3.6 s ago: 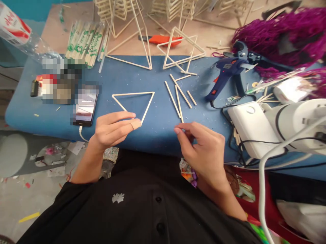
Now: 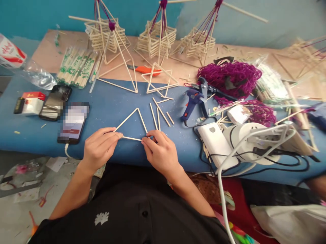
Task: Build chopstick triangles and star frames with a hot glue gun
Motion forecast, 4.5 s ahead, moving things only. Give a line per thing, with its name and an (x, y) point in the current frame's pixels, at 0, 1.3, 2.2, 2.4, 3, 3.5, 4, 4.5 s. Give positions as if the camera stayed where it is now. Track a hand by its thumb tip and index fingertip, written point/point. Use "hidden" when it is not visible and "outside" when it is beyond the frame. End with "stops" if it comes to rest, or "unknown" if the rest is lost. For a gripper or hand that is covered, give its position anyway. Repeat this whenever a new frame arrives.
chopstick triangle: (133, 128) (177, 142) (130, 123) (130, 123) (130, 124) (131, 123) (131, 123) (130, 121)
six-pointed chopstick star frame: (159, 80) (144, 97) (130, 123) stops
left hand: (116, 137)/(125, 136) (139, 111)/(149, 95) (119, 137)/(118, 135) (119, 137)/(119, 137) (115, 136)/(114, 132) (116, 135)/(114, 132) (115, 135)/(115, 132) (112, 134)/(114, 135)
right hand: (144, 139)/(142, 141) (189, 154)/(186, 149) (146, 133)/(142, 132) (147, 133)/(144, 131) (145, 136)/(143, 130) (147, 136)/(144, 129) (147, 136)/(143, 129) (171, 124)/(174, 130)

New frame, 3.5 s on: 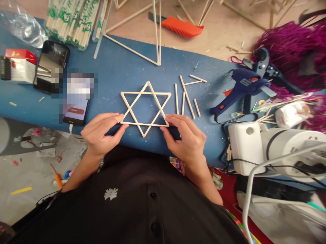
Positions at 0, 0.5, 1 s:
right hand: (164, 127)/(163, 120) (165, 128)/(163, 120) (202, 119)/(206, 128)

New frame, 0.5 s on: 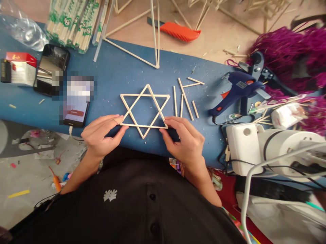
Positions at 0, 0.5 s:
right hand: (164, 129)/(162, 122) (200, 121)/(204, 129)

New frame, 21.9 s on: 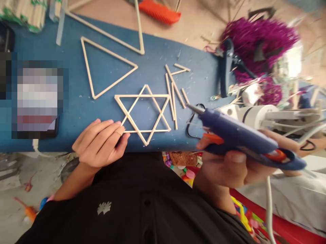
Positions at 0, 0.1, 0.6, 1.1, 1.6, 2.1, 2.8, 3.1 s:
chopstick triangle: (104, 67) (104, 67) (104, 67) (104, 67) (103, 65) (143, 89) (154, 116) (149, 114)
blue hot glue gun: (237, 136) (261, 113) (218, 65) (214, 60) (221, 60) stops
left hand: (125, 133)/(127, 128) (125, 131)/(125, 127) (124, 130)/(125, 129) (99, 121)/(110, 114) (89, 87)/(98, 84) (107, 122)/(124, 123) (128, 133)/(129, 137) (126, 132)/(119, 122)
right hand: (234, 152)/(244, 128) (252, 133)/(275, 119) (204, 73)/(218, 73) (197, 72)/(214, 72) (213, 92)/(217, 91) (175, 130)/(199, 104) (169, 135)/(177, 133) (164, 134)/(178, 127)

